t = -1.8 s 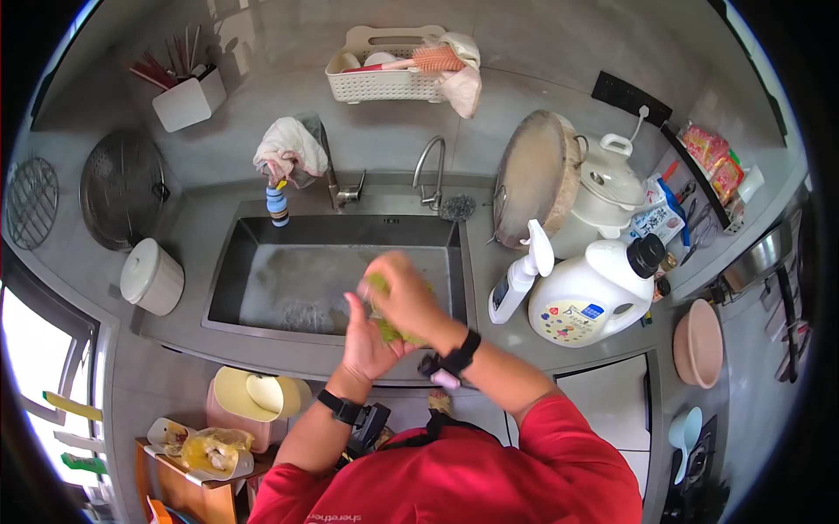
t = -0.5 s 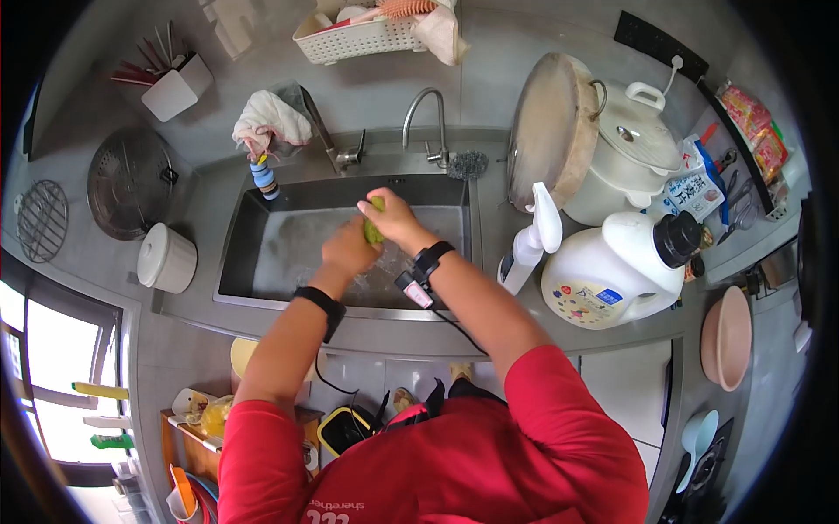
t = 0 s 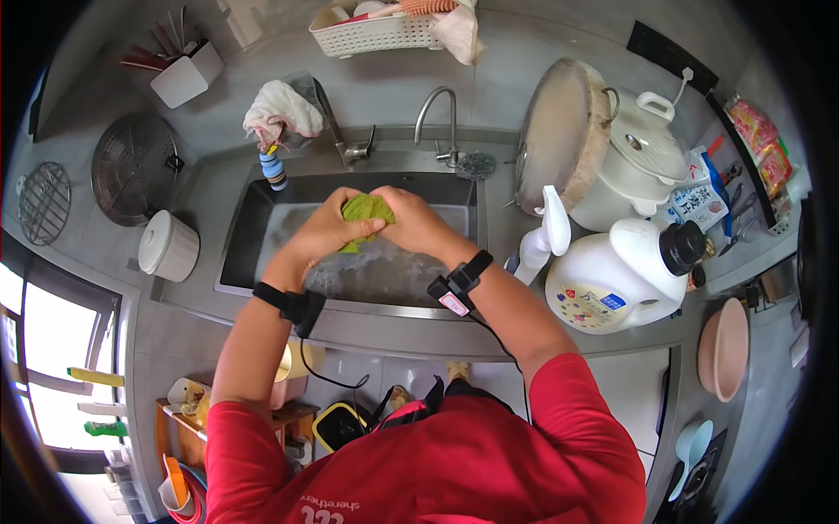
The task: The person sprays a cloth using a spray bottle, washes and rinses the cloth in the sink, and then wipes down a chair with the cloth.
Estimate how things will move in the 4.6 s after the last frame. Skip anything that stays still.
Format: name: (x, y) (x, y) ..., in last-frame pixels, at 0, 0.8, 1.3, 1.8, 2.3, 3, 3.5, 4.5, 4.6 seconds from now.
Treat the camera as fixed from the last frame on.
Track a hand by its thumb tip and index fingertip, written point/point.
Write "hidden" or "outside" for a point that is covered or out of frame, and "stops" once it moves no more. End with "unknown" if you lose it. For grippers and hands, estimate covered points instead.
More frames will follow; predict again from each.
green cleaning cloth: (366, 214) (361, 245) (363, 253) (384, 238) (392, 242) (286, 266) (276, 288) (457, 278) (455, 278)
left hand: (380, 221)/(367, 200) (360, 261)/(388, 247) (387, 261)/(394, 256) (404, 259)/(401, 247) (396, 253)/(380, 239) (290, 268)/(305, 266) (286, 294)/(298, 286) (394, 287)/(389, 280) (420, 300)/(420, 298)
right hand: (380, 230)/(368, 196) (385, 236)/(349, 188) (340, 228)/(331, 237) (375, 194)/(365, 203) (400, 195)/(389, 204) (428, 225)/(432, 224) (400, 272)/(405, 271) (465, 281)/(471, 265) (461, 283)/(467, 266)

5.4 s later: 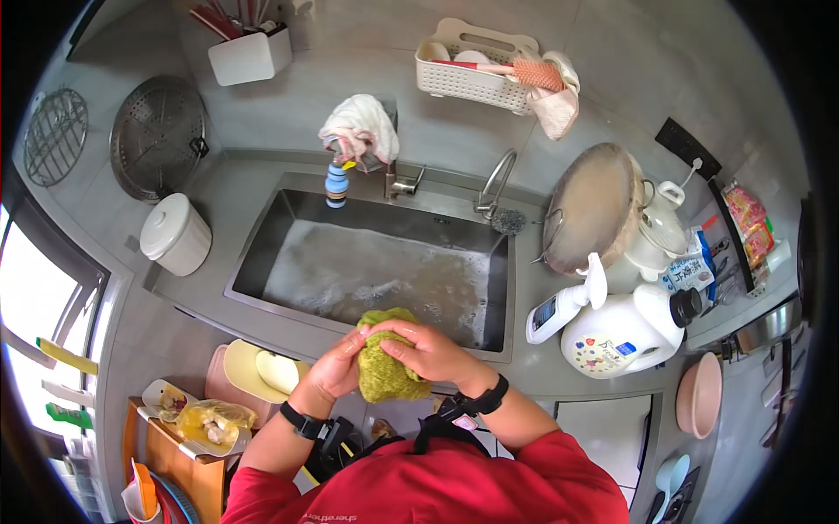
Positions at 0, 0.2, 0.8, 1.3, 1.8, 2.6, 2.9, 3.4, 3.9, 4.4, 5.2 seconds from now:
green cleaning cloth: (388, 358) (346, 357) (394, 278) (390, 300) (379, 290) (393, 274) (370, 282) (371, 285) (385, 291) (362, 272) (355, 263)
left hand: (359, 325)/(387, 323) (320, 331)/(331, 318) (346, 274)/(341, 278) (374, 295)/(380, 306) (376, 284)/(384, 281) (378, 275)/(388, 282) (361, 279)/(380, 282) (363, 283)/(381, 289) (370, 277)/(378, 288) (349, 259)/(363, 257) (374, 279)/(370, 281)
right hand: (385, 343)/(371, 330) (356, 351)/(349, 340) (421, 252)/(427, 241) (398, 278)/(393, 272) (372, 257)/(379, 267) (405, 256)/(408, 252) (364, 273)/(370, 277) (366, 276)/(371, 282) (388, 285)/(395, 286) (365, 250)/(367, 244) (354, 251)/(352, 251)

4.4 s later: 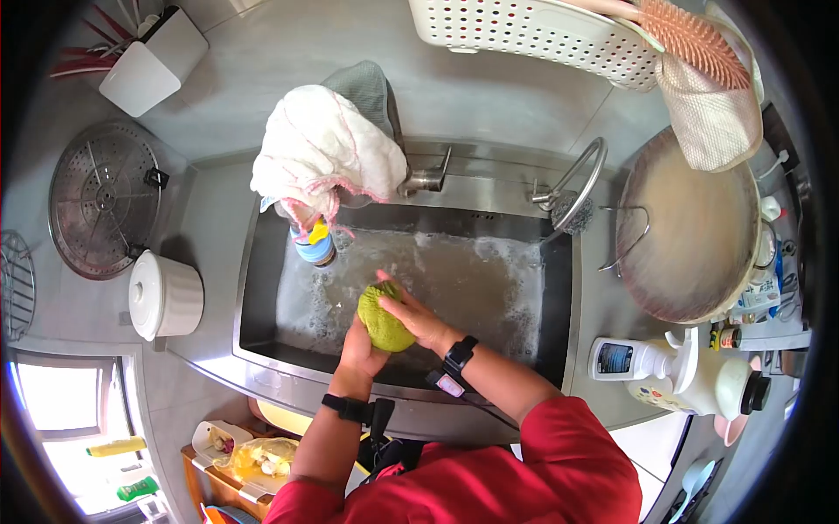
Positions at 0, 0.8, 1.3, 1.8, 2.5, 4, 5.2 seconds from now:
green cleaning cloth: (384, 318) (373, 302) (398, 313) (387, 315) (407, 374) (366, 338) outside
left hand: (364, 301)/(383, 290) (402, 322)/(397, 322) (404, 320)/(416, 324) (410, 326)/(404, 314) (429, 386)/(420, 389) (401, 353)/(392, 344) outside
right hand: (382, 297)/(385, 274) (370, 286)/(367, 282) (385, 292)/(368, 289) (384, 287)/(383, 287) (385, 368)/(363, 368) (398, 301)/(379, 271) outside

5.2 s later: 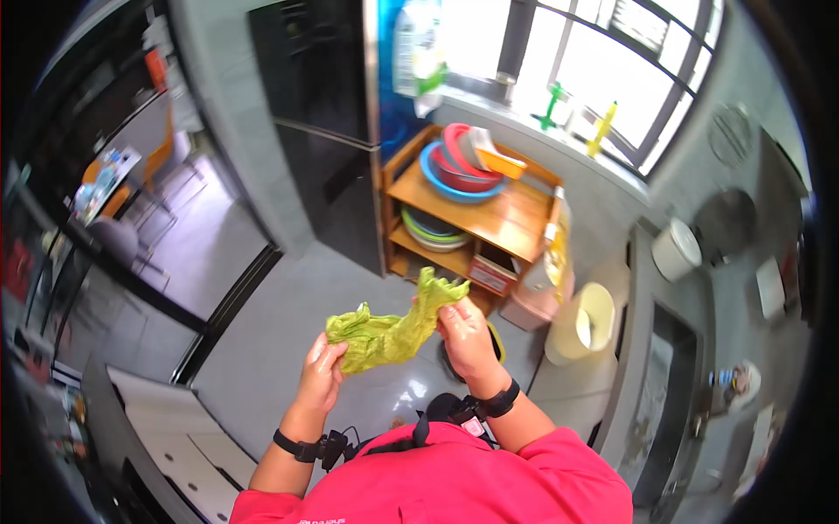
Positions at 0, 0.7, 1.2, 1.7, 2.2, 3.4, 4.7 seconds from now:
green cleaning cloth: (393, 330) (254, 274) (158, 276) (151, 201) (135, 166) (99, 168) (92, 227)
left hand: (342, 340)/(345, 328) (261, 270)/(268, 261) (144, 279)/(145, 271) (157, 199)/(162, 195) (139, 153)/(144, 150) (89, 179)/(91, 183) (89, 190)/(88, 192)
right hand: (440, 304)/(427, 288) (243, 246)/(228, 256) (173, 271)/(166, 280) (155, 210)/(152, 209) (140, 168)/(138, 164) (99, 159)/(95, 169) (92, 227)/(89, 233)

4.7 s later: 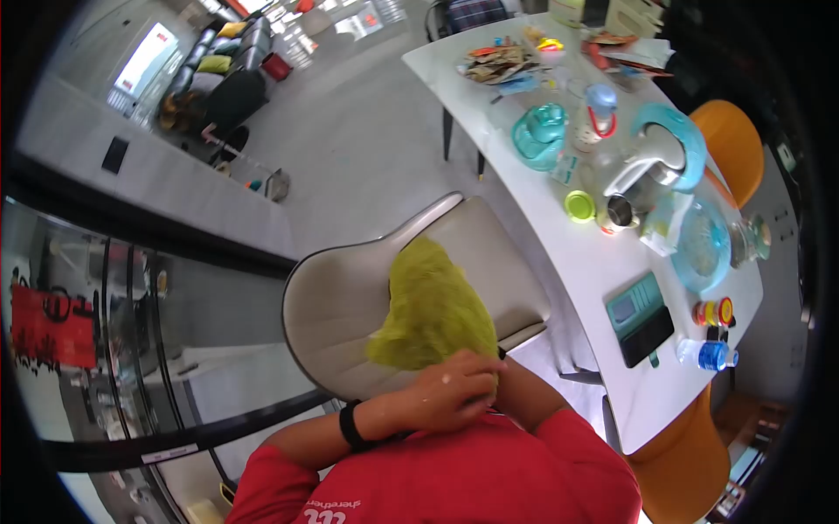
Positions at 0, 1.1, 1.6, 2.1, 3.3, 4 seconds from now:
green cleaning cloth: (430, 312) (397, 341) (313, 301) (293, 309) (386, 240) (389, 299)
left hand: (486, 394)/(482, 386) (285, 316)/(281, 306) (286, 323)/(274, 316) (294, 312)/(274, 306) stops
right hand: (409, 327)/(398, 311) (363, 327)/(360, 309) (331, 273)/(328, 252) (325, 336)/(311, 312) (376, 257)/(383, 246) (397, 291)/(394, 293)

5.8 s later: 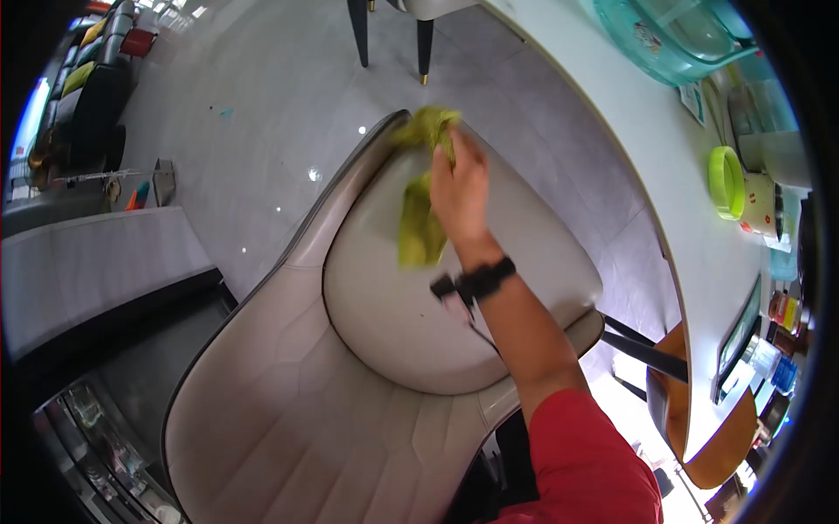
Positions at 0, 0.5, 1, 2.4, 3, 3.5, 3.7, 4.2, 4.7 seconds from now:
green cleaning cloth: hidden (383, 237) (424, 350) (485, 362) stops

